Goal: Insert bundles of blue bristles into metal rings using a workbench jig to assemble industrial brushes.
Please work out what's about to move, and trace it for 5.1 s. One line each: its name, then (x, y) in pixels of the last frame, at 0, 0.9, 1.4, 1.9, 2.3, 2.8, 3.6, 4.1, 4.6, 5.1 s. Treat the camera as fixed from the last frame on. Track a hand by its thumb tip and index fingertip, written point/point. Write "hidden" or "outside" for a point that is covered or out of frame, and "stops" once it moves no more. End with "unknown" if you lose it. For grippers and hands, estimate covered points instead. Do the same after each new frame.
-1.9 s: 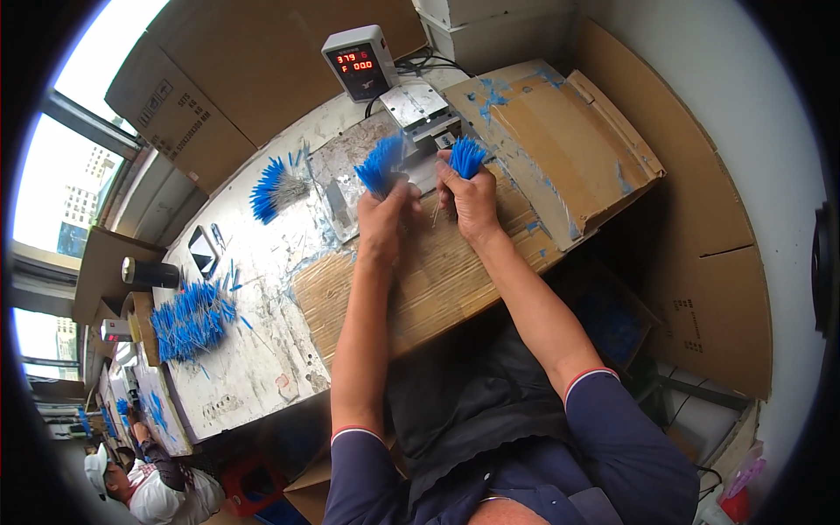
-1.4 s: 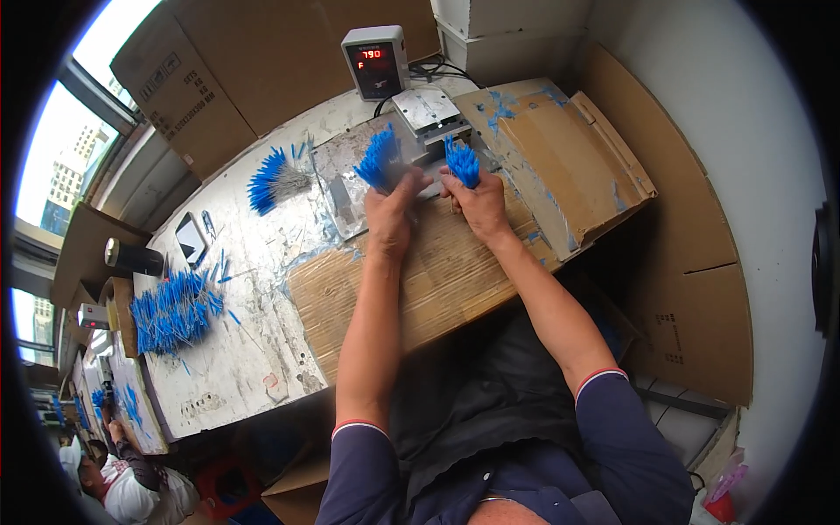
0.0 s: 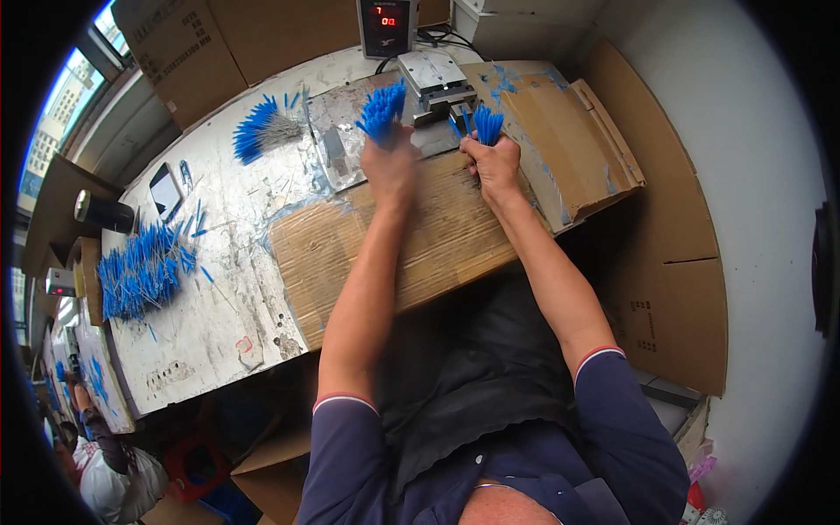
large bundle of blue-handled wire pins: (382, 117) (400, 112) (427, 112) (393, 104) (410, 107) (424, 109) (408, 104) (413, 104) (392, 103) (396, 103)
small bundle of blue-handled wire pins: (487, 131) (482, 122) (486, 125) (479, 118) (477, 117) (484, 131) (459, 137) (465, 142) (476, 124) (478, 122)
left hand: (407, 128)/(404, 130) (403, 123)/(391, 120) (419, 130)/(414, 126) (398, 125)/(390, 123) (409, 123)/(399, 123) (420, 125)/(411, 124) (419, 117)/(415, 113) (422, 120)/(420, 116) (405, 116)/(403, 115) (401, 114)/(390, 109)
right hand: (461, 141)/(469, 139) (461, 125)/(467, 126) (460, 139)/(471, 136) (453, 132)/(464, 132) (455, 125)/(461, 126) (467, 134)/(470, 133) (445, 149)/(448, 143) (445, 151)/(449, 149) (458, 131)/(462, 129) (458, 128)/(463, 127)

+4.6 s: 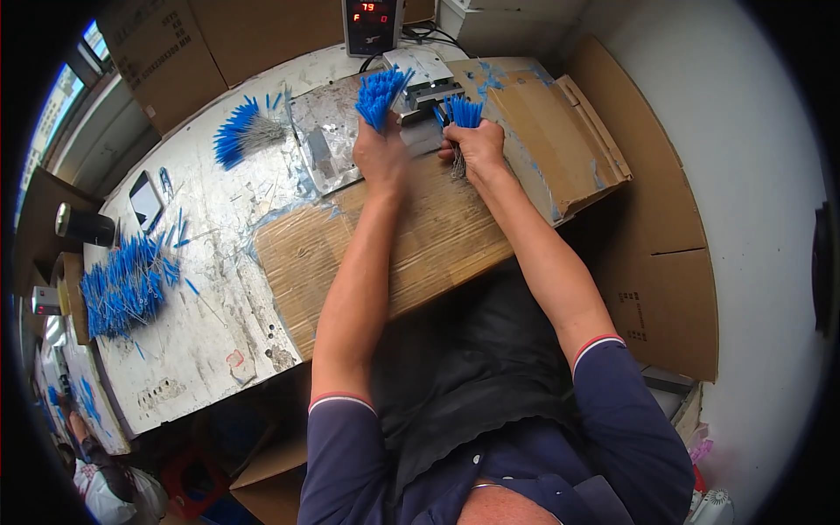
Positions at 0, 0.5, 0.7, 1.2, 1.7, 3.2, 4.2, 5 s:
large bundle of blue-handled wire pins: (378, 101) (382, 101) (403, 103) (416, 107) (388, 102) (393, 102) (413, 105) (403, 99)
left hand: (391, 114)/(389, 114) (387, 113)/(375, 108) (399, 122)/(391, 116) (405, 125)/(400, 124) (387, 127)/(382, 125) (393, 127)/(388, 126) (407, 123)/(398, 124) (412, 118)/(407, 112)
right hand: (446, 128)/(449, 126) (445, 126)/(450, 124) (446, 125)/(454, 124) (448, 138)/(457, 135) (443, 135)/(452, 136) (444, 132)/(451, 132) (451, 133)/(455, 132) (433, 146)/(442, 140)

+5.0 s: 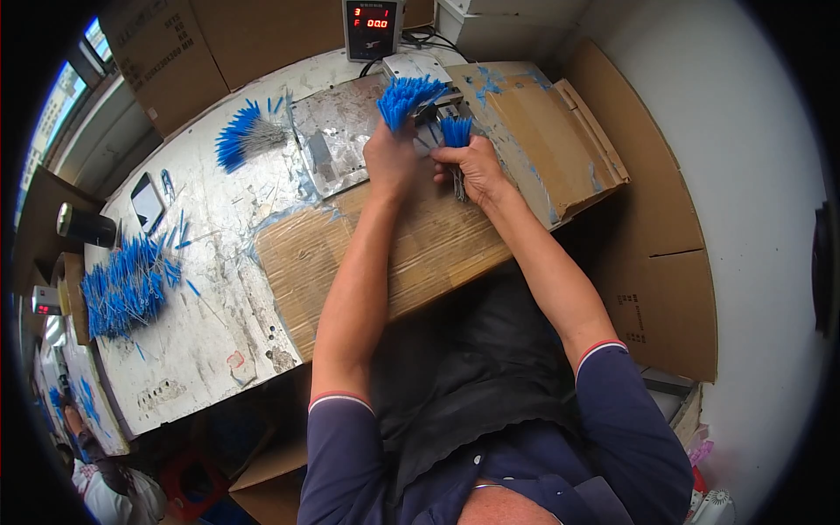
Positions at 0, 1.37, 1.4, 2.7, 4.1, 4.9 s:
small bundle of blue-handled wire pins: (457, 139) (472, 133) (472, 133) (471, 127) (466, 122) (475, 126)
left hand: (411, 122)/(407, 116) (404, 126)/(396, 128) (404, 127)/(396, 128) (406, 126)/(397, 125) (402, 129)/(395, 130) (401, 136)/(395, 131)
right hand: (432, 150)/(441, 144) (446, 142)/(458, 138) (445, 144)/(457, 140) (454, 129)/(457, 127) (448, 127)/(452, 124) (461, 130)/(465, 129)

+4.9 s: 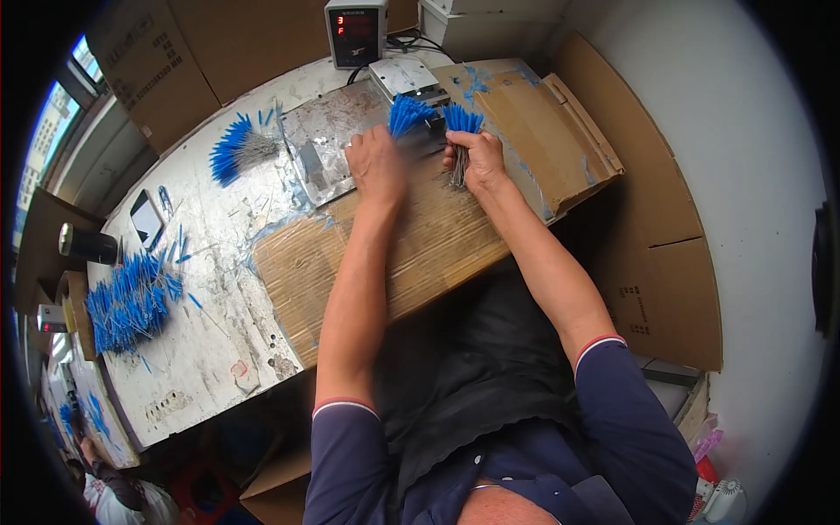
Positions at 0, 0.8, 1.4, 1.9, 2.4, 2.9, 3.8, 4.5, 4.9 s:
large bundle of blue-handled wire pins: (406, 117) (388, 119) (399, 130) (371, 128) (379, 138) (365, 137) (375, 126) (377, 121) (371, 128)
left hand: (391, 141)/(385, 137) (395, 139)/(392, 131) (398, 157)/(393, 147) (381, 150)/(377, 155) (395, 160)/(389, 170) (381, 155)/(374, 165) (387, 144)/(376, 152) (390, 141)/(379, 148) (385, 146)/(379, 152)
right hand: (450, 132)/(453, 131) (443, 118)/(449, 120) (437, 119)/(445, 128) (435, 118)/(434, 132) (430, 124)/(428, 133) (433, 118)/(432, 130) (435, 118)/(434, 134) (438, 117)/(437, 135) (448, 117)/(446, 134)

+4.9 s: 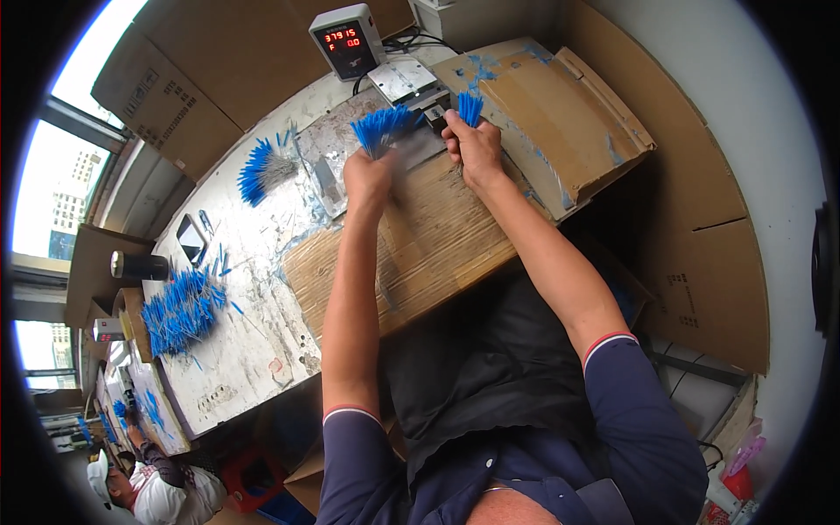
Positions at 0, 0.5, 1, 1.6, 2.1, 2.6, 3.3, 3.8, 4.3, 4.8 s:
large bundle of blue-handled wire pins: (378, 134) (373, 128) (380, 116) (359, 123) (403, 116) (410, 117) (378, 116) (402, 117) (408, 116) (383, 114)
small bundle of blue-handled wire pins: (470, 114) (445, 123) (438, 140) (451, 119) (458, 120) (466, 124) (458, 113) (455, 122) stops
left hand: (395, 150)/(390, 156) (393, 142)/(396, 150) (405, 128)/(403, 132) (377, 130)/(376, 131) (403, 134)/(396, 136) (402, 140)/(399, 138) (382, 132)/(374, 132) (399, 137)/(397, 140) (401, 142)/(397, 139) (387, 139)/(382, 135)
right hand: (449, 112)/(451, 129) (427, 127)/(425, 128) (422, 153)/(424, 147) (432, 133)/(441, 126) (441, 129)/(444, 123) (446, 134)/(453, 130) (441, 125)/(445, 124) (434, 128)/(438, 124) (440, 129)/(443, 132) (441, 135)/(446, 137)

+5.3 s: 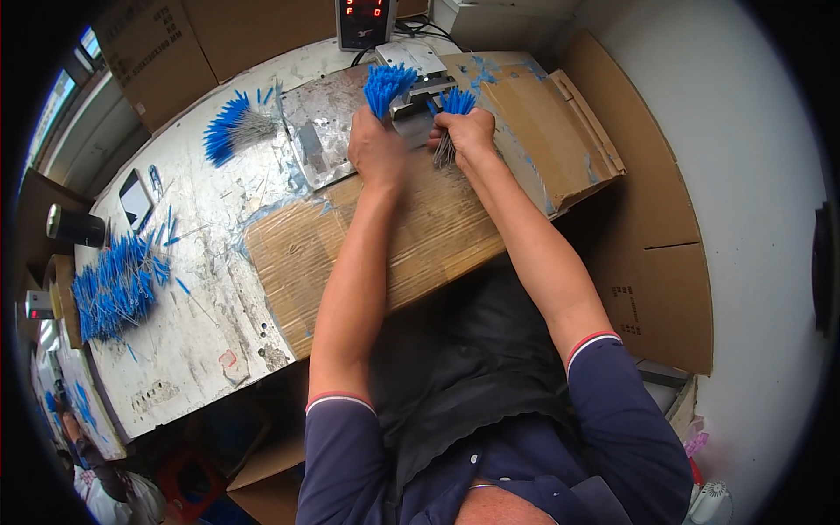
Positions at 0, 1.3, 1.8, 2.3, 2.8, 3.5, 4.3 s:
large bundle of blue-handled wire pins: (385, 93) (404, 104) (303, 119) (415, 110) (408, 119) (387, 116) (395, 109)
small bundle of blue-handled wire pins: (457, 109) (446, 123) (467, 147) (457, 115) (474, 115) (467, 116) (462, 113)
left hand: (385, 114)/(378, 112) (406, 121)/(402, 119) (333, 115)/(332, 116) (430, 131)/(430, 133) (416, 140)/(415, 144) (391, 144)/(384, 139) (386, 131)/(377, 130)
right hand: (437, 118)/(443, 120) (418, 120)/(420, 124) (447, 135)/(441, 142) (432, 117)/(438, 121) (448, 109)/(456, 118) (448, 110)/(447, 115) (446, 110)/(440, 118)

